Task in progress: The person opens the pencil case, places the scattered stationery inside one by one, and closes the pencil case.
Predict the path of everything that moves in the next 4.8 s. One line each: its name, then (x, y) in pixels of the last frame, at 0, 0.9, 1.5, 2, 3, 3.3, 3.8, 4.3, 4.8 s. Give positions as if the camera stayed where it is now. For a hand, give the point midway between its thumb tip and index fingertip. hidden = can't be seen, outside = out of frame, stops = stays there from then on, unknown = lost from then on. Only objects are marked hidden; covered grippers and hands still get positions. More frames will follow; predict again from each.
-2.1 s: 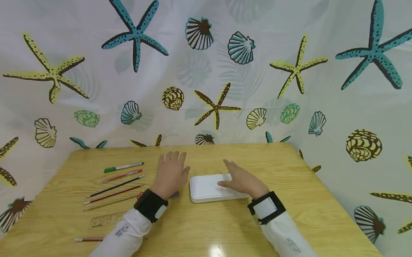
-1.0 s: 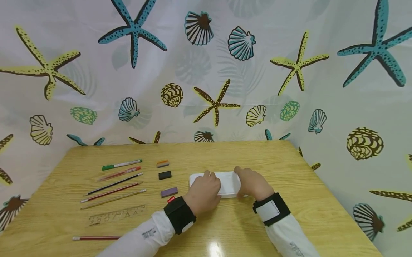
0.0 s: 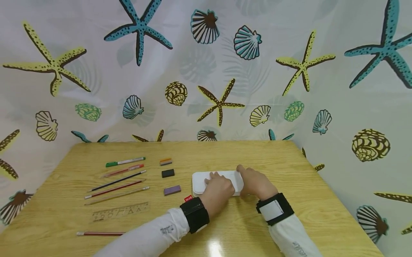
white plastic pencil case: (220, 183) (221, 183) (222, 183) (223, 183) (223, 182) (223, 178) stops
left hand: (225, 181) (226, 184) (226, 190) (225, 188) (221, 170) (220, 155) (215, 164) (217, 171) (218, 176)
right hand: (239, 182) (237, 182) (240, 179) (247, 174) (249, 177) stops

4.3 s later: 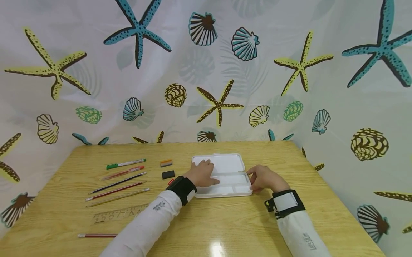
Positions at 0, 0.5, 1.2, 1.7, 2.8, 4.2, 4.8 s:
purple eraser: (172, 191) (172, 191) (172, 191) (172, 191) (172, 191) (178, 190) (180, 188)
left hand: (217, 172) (218, 176) (218, 177) (219, 178) (179, 179) (182, 187) (183, 186)

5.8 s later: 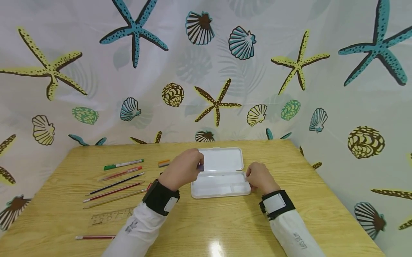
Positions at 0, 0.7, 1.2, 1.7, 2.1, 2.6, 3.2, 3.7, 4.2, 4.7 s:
purple eraser: (200, 168) (209, 186) (208, 189) (208, 191) (208, 191) (203, 192) stops
left hand: (202, 169) (211, 185) (211, 189) (211, 189) (211, 189) (207, 179) (183, 167) (173, 170) stops

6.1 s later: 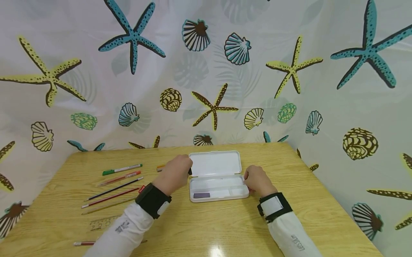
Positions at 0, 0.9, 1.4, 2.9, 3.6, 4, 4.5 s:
black eraser: (189, 171) (217, 186) (220, 190) (221, 194) (220, 194) stops
left hand: (191, 170) (218, 186) (222, 189) (221, 192) (220, 192) (218, 188) (214, 190)

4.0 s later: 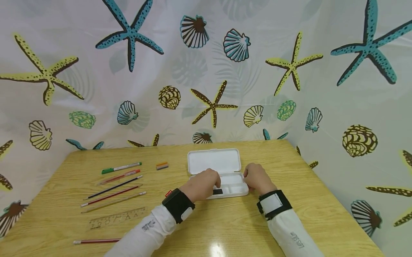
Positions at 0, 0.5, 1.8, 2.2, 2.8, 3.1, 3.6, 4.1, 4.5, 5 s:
red striped pencil with eraser tip: (109, 241) (109, 241) (109, 241) (113, 240) (112, 239) (113, 238) (114, 237) (121, 232) (128, 221) (151, 197)
left hand: (217, 186) (214, 188) (127, 221) (124, 236) (122, 236) (125, 235) (126, 233) (132, 230) (139, 219) (161, 196)

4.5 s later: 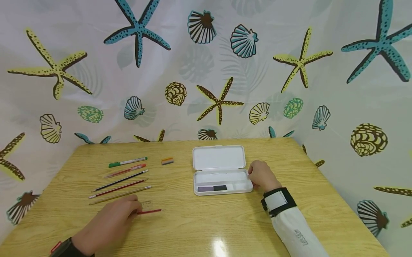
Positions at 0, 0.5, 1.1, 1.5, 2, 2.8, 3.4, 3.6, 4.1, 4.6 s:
red striped pencil with eraser tip: (137, 213) (159, 191) (186, 179) (201, 173) (218, 170) (229, 173) (228, 177) (228, 178) hidden hidden
left hand: (145, 213) (166, 191) (190, 177) (203, 172) (218, 169) (229, 171) (226, 175) (227, 175) (226, 178) (224, 178)

